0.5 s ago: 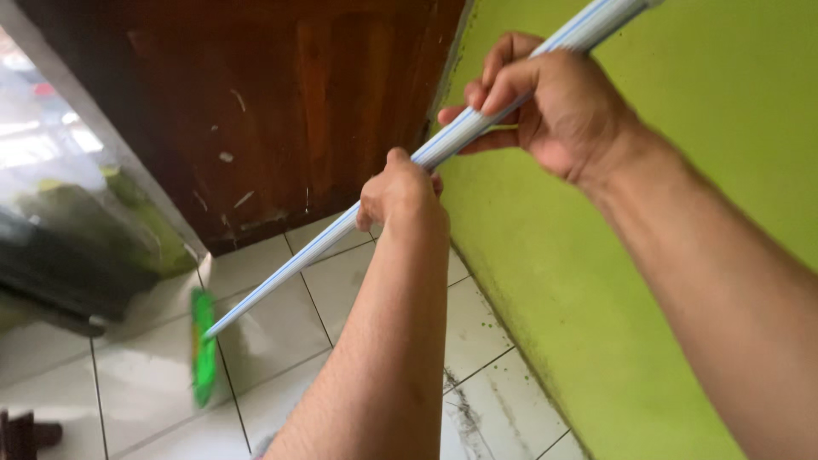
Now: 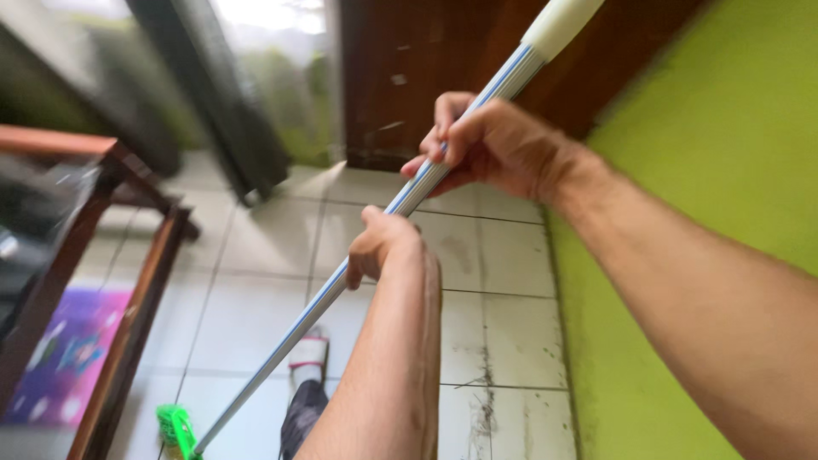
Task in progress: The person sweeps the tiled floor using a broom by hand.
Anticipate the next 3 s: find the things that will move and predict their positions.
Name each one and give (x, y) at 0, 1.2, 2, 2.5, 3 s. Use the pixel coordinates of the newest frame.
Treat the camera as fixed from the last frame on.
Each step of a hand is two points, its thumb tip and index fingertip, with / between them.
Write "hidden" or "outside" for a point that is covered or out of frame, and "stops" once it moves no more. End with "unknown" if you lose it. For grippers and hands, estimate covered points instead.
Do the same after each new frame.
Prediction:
broom with green head and white-blue striped handle: (339, 281) (546, 221) (640, 148) (582, 94) outside
left hand: (375, 215)/(353, 288) (510, 207)/(512, 220) (590, 135)/(599, 156) (568, 51)/(595, 18) outside/(584, 16)
right hand: (456, 154)/(456, 134) (614, 229)/(622, 219) (619, 121)/(624, 113) (559, 89)/(558, 87) (513, 40)/(514, 41)

